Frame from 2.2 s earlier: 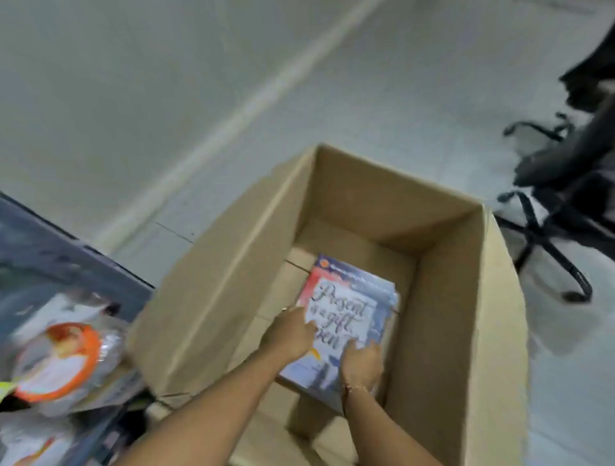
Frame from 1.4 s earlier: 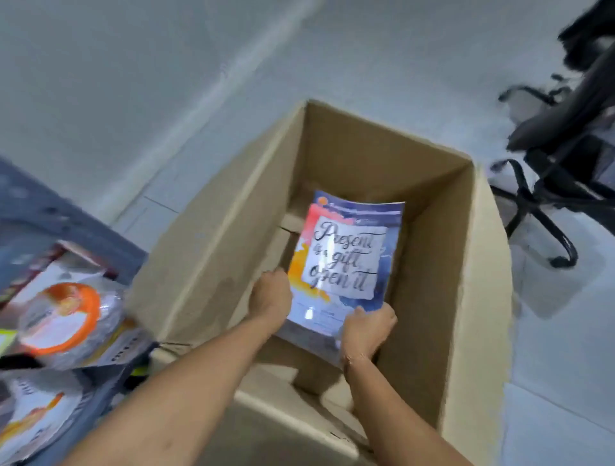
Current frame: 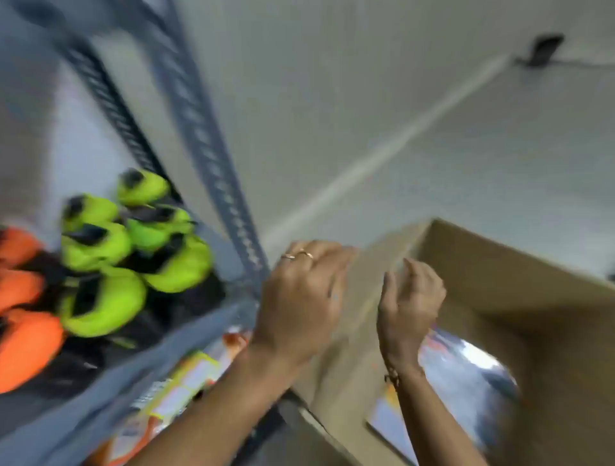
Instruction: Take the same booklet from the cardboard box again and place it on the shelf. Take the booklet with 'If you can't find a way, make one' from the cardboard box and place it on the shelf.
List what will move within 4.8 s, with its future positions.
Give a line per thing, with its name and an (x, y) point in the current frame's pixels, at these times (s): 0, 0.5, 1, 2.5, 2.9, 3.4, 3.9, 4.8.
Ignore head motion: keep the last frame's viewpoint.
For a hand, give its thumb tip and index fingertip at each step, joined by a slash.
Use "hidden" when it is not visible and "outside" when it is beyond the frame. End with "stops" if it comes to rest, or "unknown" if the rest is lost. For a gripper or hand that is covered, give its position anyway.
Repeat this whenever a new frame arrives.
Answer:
'Present is a gift, open it' booklet: (450, 396) (444, 408) (456, 371) hidden hidden hidden hidden hidden
'If you can't find a way, make one' booklet: hidden hidden (433, 460) (433, 460) (447, 407) (454, 405) (429, 193) outside
left hand: (344, 262)/(352, 253) (387, 427)/(383, 417) (392, 385)/(393, 379) (398, 336)/(408, 336) (399, 418)/(392, 402) (401, 412)/(391, 399) (277, 311)/(244, 263) outside
right hand: (390, 270)/(402, 259) (456, 459)/outside (495, 425)/(511, 430) (448, 337)/(456, 335) (461, 451)/outside (483, 463)/(499, 465) (416, 291)/(441, 276) outside

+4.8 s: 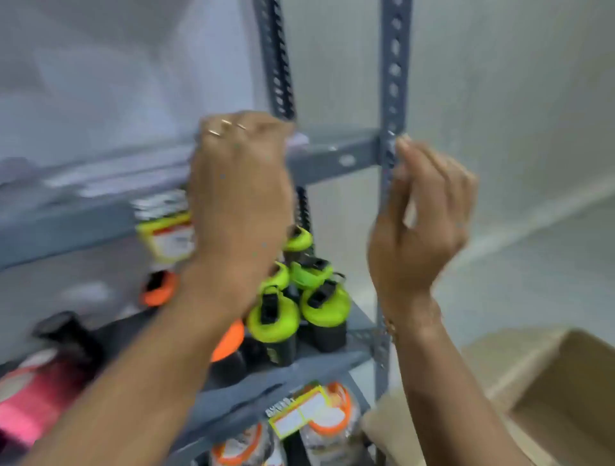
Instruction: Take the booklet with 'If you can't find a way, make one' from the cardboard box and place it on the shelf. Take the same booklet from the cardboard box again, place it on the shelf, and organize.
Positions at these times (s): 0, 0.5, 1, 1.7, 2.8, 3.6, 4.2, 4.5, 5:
'If you can't find a way, make one' booklet: hidden outside outside (246, 38) (170, 129) (186, 129) stops
left hand: (263, 152)/(281, 125) outside outside (120, 210)/(68, 160) (120, 153)/(112, 151) (138, 163)/(112, 144) (127, 165)/(101, 143) (127, 168)/(104, 148) (125, 171)/(99, 147)
right hand: (415, 164)/(406, 144) outside outside (362, 145)/(411, 105) (245, 135)/(253, 122) (266, 131)/(275, 112) (266, 135)/(286, 114) (263, 136)/(283, 116) (264, 138)/(279, 117)

